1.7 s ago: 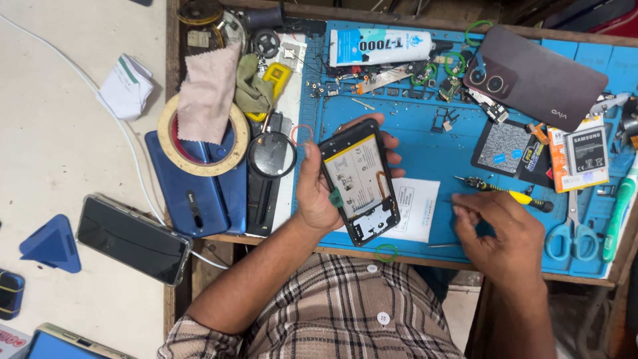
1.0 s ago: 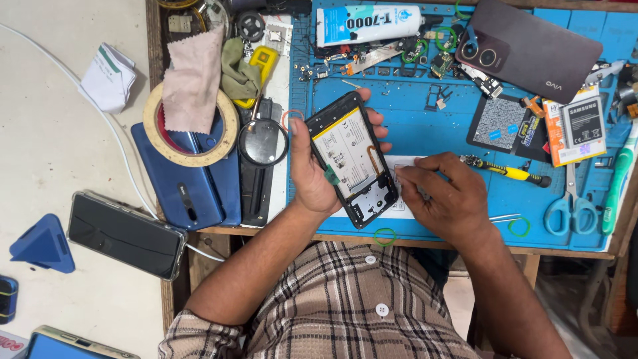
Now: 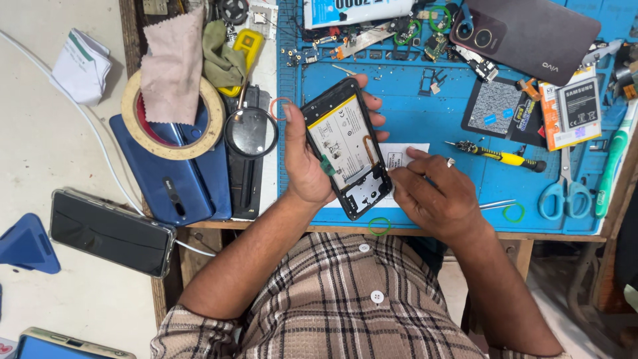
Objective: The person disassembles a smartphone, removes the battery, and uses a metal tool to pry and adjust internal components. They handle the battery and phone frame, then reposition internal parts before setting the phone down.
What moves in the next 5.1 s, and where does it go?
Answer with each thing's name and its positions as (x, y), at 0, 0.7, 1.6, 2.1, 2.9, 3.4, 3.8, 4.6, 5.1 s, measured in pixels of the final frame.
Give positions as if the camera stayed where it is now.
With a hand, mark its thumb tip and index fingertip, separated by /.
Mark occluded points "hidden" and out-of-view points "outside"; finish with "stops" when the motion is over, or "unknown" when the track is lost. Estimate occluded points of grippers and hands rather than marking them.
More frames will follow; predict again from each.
right hand: (396, 179)/(394, 170) (404, 156)/(405, 152) (397, 172)/(393, 168) (405, 188)/(406, 188) (402, 197)/(400, 197) (403, 178)/(401, 174) (404, 199)/(402, 200) (410, 186)/(409, 184) (406, 190)/(407, 188)

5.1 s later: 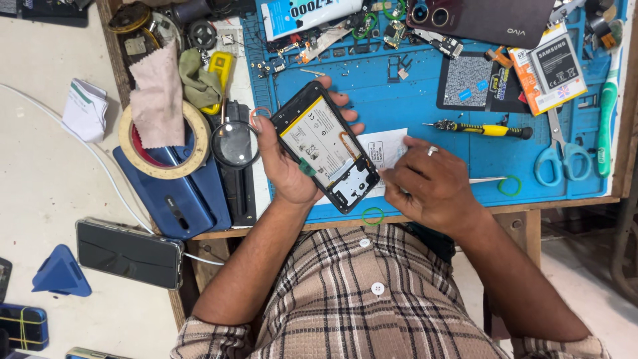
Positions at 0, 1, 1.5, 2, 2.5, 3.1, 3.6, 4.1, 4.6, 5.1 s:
left hand: (249, 119)/(326, 86) (237, 145)/(322, 102) (241, 142)/(326, 103) (240, 144)/(322, 103) (240, 142)/(323, 101) (241, 139)/(323, 102) (240, 140)/(321, 99) (241, 138)/(322, 101) (241, 135)/(324, 100) (242, 129)/(325, 96)
right hand: (386, 179)/(386, 176) (384, 175)/(386, 173) (391, 172)/(393, 170) (382, 174)/(388, 175) (367, 190)/(373, 191) (382, 176)/(387, 177) (385, 175)/(389, 173) (381, 174)/(385, 175) (391, 167)/(393, 165) (395, 162)/(397, 156)

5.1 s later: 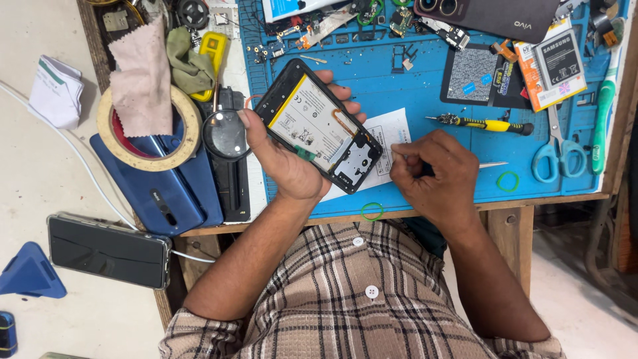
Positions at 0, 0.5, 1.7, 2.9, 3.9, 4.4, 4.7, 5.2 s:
left hand: (237, 116)/(326, 82) (241, 115)/(330, 82) (240, 105)/(329, 76) (242, 104)/(333, 70) (240, 109)/(331, 75) (240, 110)/(331, 74) (240, 112)/(331, 80) (245, 116)/(332, 82)
right hand: (396, 152)/(399, 146) (382, 171)/(388, 172) (392, 146)/(396, 149) (393, 158)/(403, 163) (377, 178)/(381, 177) (391, 158)/(398, 156) (383, 171)/(387, 171) (390, 164)/(395, 164)

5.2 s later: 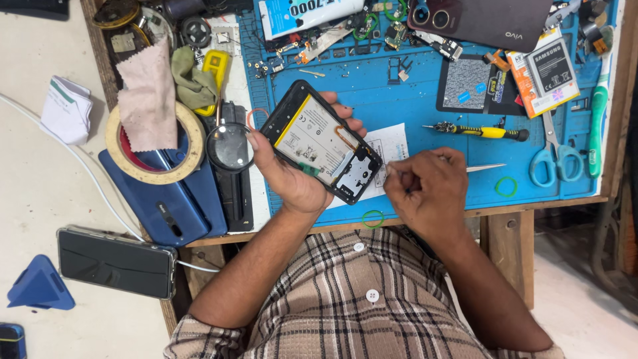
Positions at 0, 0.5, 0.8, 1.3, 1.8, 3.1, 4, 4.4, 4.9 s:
opened black smartphone with exposed battery: (320, 143) (318, 141) (317, 141) (344, 161) (359, 158) (302, 139) (303, 135) stops
left hand: (245, 136)/(328, 102) (242, 138)/(326, 100) (239, 122)/(328, 93) (310, 102)/(368, 98) (341, 106)/(387, 97) (294, 125)/(313, 71) (237, 121)/(314, 78) stops
right hand: (385, 178)/(390, 178) (373, 193)/(379, 199) (384, 199)/(386, 196) (359, 221)/(353, 220) (331, 225)/(324, 223) (395, 183)/(392, 176) (354, 195)/(355, 187) stops

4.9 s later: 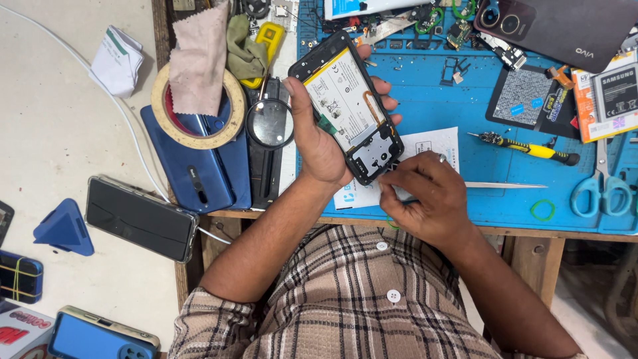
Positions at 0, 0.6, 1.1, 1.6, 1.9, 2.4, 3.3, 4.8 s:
opened black smartphone with exposed battery: (346, 108) (344, 108) (342, 111) (347, 110) (346, 112) (341, 111) (350, 120) (355, 118)
left hand: (281, 88)/(363, 55) (279, 89)/(360, 55) (275, 87)/(359, 54) (285, 88)/(367, 58) (276, 85)/(363, 57) (268, 91)/(362, 59) (287, 102)/(379, 69) (292, 86)/(385, 70)
right hand: (385, 184)/(388, 175) (388, 181)/(390, 175) (385, 182)/(375, 173) (392, 186)/(376, 177) (387, 187)/(383, 185) (446, 183)/(466, 184) (384, 192)/(377, 190) (387, 202)/(374, 201)

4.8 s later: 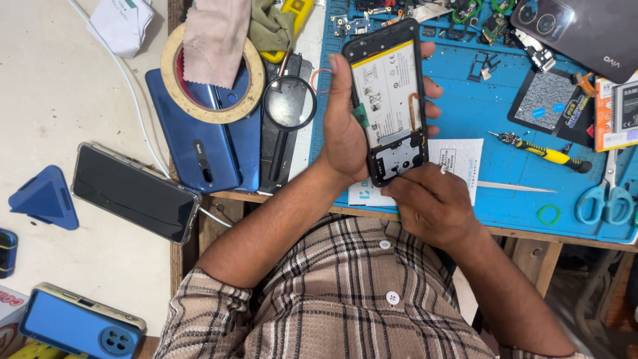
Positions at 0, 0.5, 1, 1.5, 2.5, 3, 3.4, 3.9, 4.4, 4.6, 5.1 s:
opened black smartphone with exposed battery: (386, 103) (381, 99) (382, 100) (385, 101) (406, 133) (402, 145) (404, 141) (391, 125) (388, 124) (391, 128) (393, 117)
left hand: (326, 62)/(422, 56) (317, 62)/(415, 50) (315, 57)/(416, 48) (328, 58)/(419, 53) (388, 81)/(452, 101) (381, 82)/(447, 123) (393, 100)/(440, 128) (378, 81)/(426, 102) (372, 73)/(417, 100) (379, 77)/(419, 109) (379, 77)/(425, 94)
right hand: (401, 194)/(391, 191) (408, 181)/(420, 182) (440, 179)/(446, 176) (397, 184)/(397, 179) (461, 151)/(469, 133) (412, 126)/(420, 100) (436, 133)/(436, 115) (359, 179)/(358, 171) (356, 162)/(358, 157) (364, 145)/(368, 143) (361, 156)/(370, 162)

